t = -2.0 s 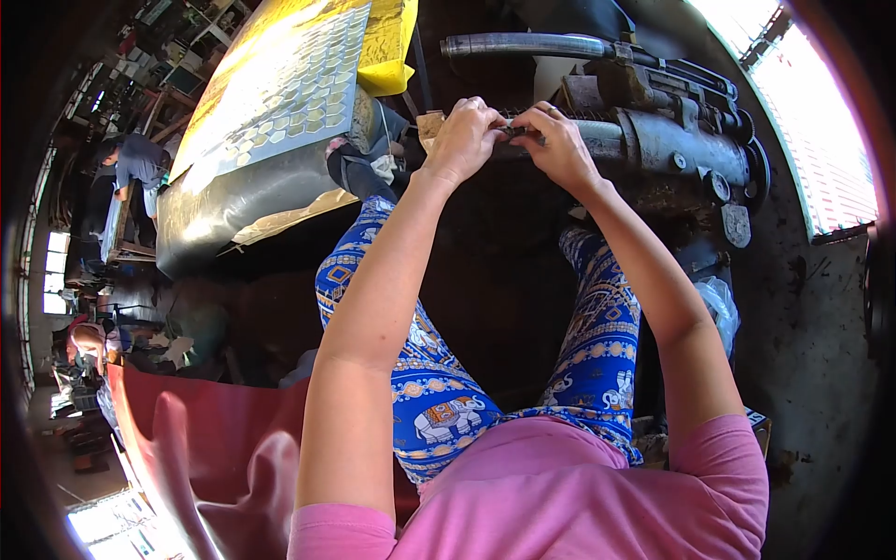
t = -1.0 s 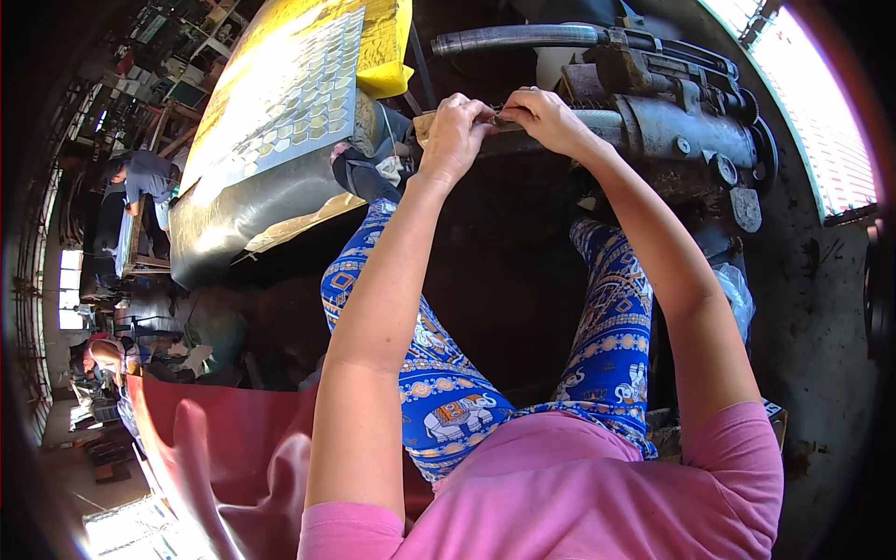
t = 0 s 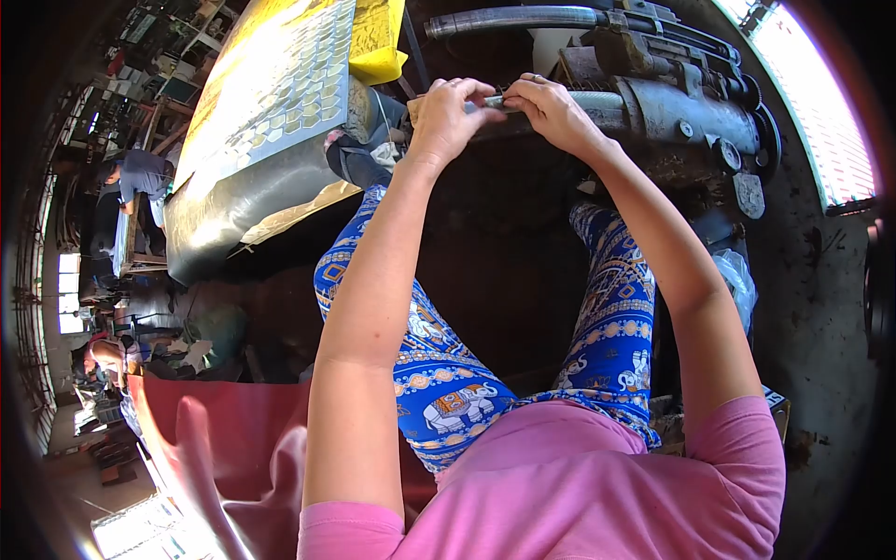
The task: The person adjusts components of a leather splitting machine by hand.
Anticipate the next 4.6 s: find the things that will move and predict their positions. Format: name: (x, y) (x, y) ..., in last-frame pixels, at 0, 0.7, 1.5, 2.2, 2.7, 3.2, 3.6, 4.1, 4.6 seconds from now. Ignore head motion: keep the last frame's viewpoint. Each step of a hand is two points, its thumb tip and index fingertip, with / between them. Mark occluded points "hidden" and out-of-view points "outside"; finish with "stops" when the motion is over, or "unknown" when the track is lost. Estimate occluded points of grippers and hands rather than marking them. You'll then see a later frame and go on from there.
left hand: (497, 110)/(494, 90) (489, 104)/(486, 95) (497, 111)/(491, 100) (503, 111)/(497, 99) (499, 103)/(497, 99) (503, 112)/(501, 95) (491, 115)/(488, 87) (477, 110)/(472, 106) (499, 115)/(500, 90)

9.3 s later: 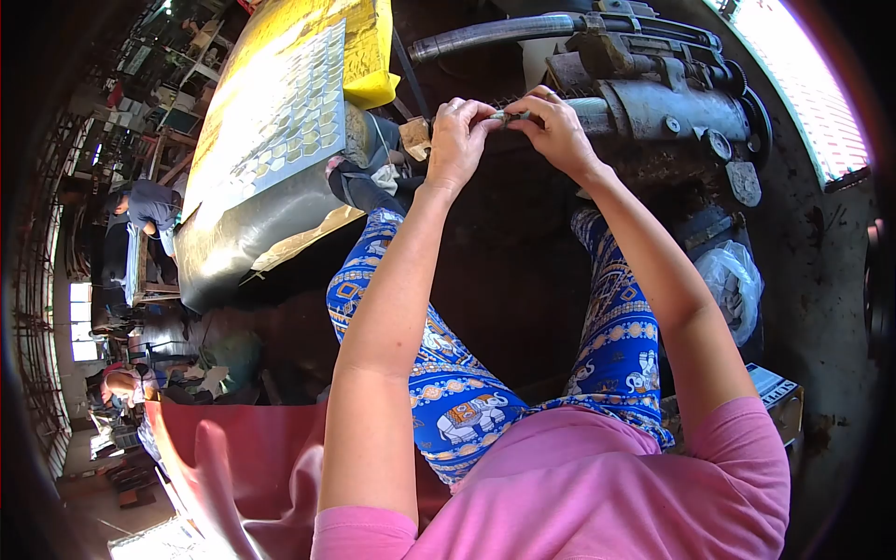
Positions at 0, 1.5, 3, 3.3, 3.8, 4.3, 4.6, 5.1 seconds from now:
small pale greenish leather piece: (501, 116) (505, 118) (513, 110) (511, 113) (510, 113) (509, 115) (509, 113) (518, 110)

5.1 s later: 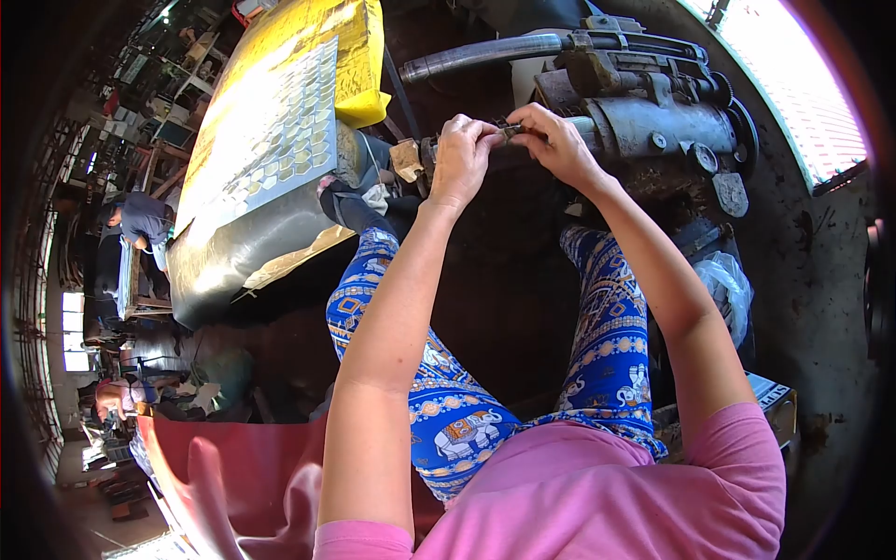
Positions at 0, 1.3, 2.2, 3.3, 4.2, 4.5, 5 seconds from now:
small pale greenish leather piece: (507, 132) (503, 134) (484, 128) (472, 134) stops
left hand: (495, 135)/(492, 130) (494, 131)/(494, 124) (424, 117)/(426, 106) (462, 137)/(464, 128) stops
right hand: (516, 136)/(515, 127) (513, 132)/(516, 125) (494, 126)/(494, 114) (485, 130)/(477, 126) (483, 133)/(478, 129) (481, 140)/(480, 135) (481, 132)/(477, 128)

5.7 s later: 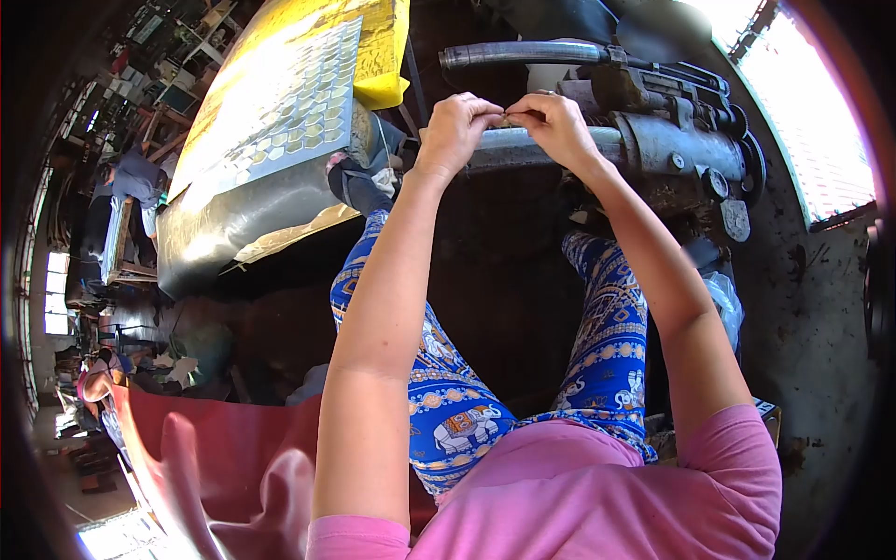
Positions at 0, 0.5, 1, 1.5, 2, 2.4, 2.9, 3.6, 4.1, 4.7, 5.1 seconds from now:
left hand: (496, 119)/(499, 107) (495, 128)/(500, 119) (501, 118)/(505, 104) (496, 125)/(504, 118) (469, 98)/(481, 87) (426, 76)/(420, 62) (458, 87)/(454, 78) (468, 98)/(463, 90) (471, 101)/(467, 93) (476, 105)/(480, 97) (498, 129)/(506, 117)
right hand: (519, 120)/(514, 115) (513, 127)/(512, 120) (518, 113)/(519, 109) (517, 128)/(519, 127) (518, 122)/(522, 121) (497, 133)/(502, 125) (504, 124)/(505, 123) (499, 129)/(503, 125) (502, 124)/(504, 120) (509, 123)/(507, 119) (508, 120)/(508, 119)

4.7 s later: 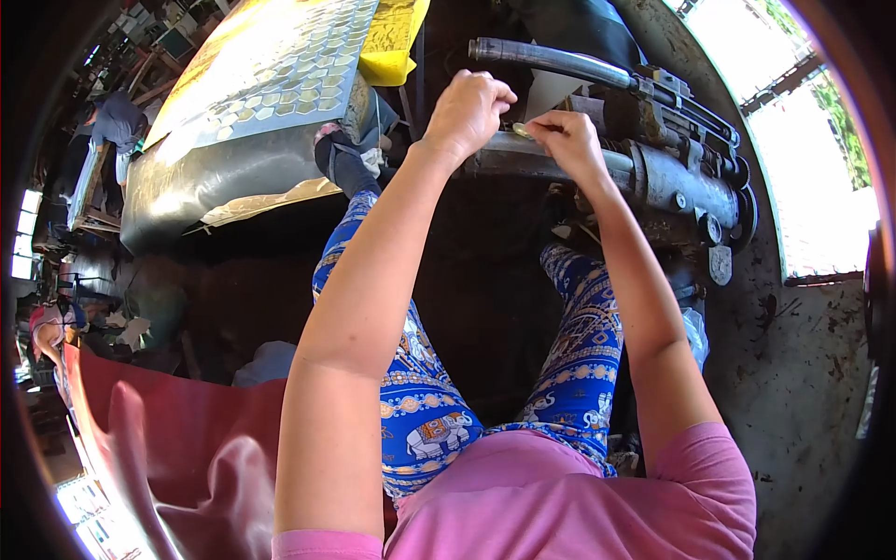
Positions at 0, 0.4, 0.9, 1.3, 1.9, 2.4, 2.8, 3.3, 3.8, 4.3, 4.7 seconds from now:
small pale greenish leather piece: (521, 129) (525, 129) (521, 128) (526, 127) (528, 130) (562, 76) (534, 114) (528, 131) stops
left hand: (505, 104)/(510, 97) (518, 133)/(529, 123) (514, 125)/(524, 112) (513, 125)/(530, 116) (520, 135)/(529, 124) (543, 88)/(548, 80) (531, 112)/(530, 110) (525, 104)/(517, 97) (508, 150)/(498, 133) (508, 144)/(504, 134) (516, 139)/(508, 131)
right hand: (530, 129)/(529, 124) (531, 126)/(529, 125) (531, 134)/(532, 124) (540, 133)/(542, 123) (540, 134)/(541, 124) (563, 88)/(569, 90) (546, 112)/(545, 111) (538, 140)/(538, 134) stops

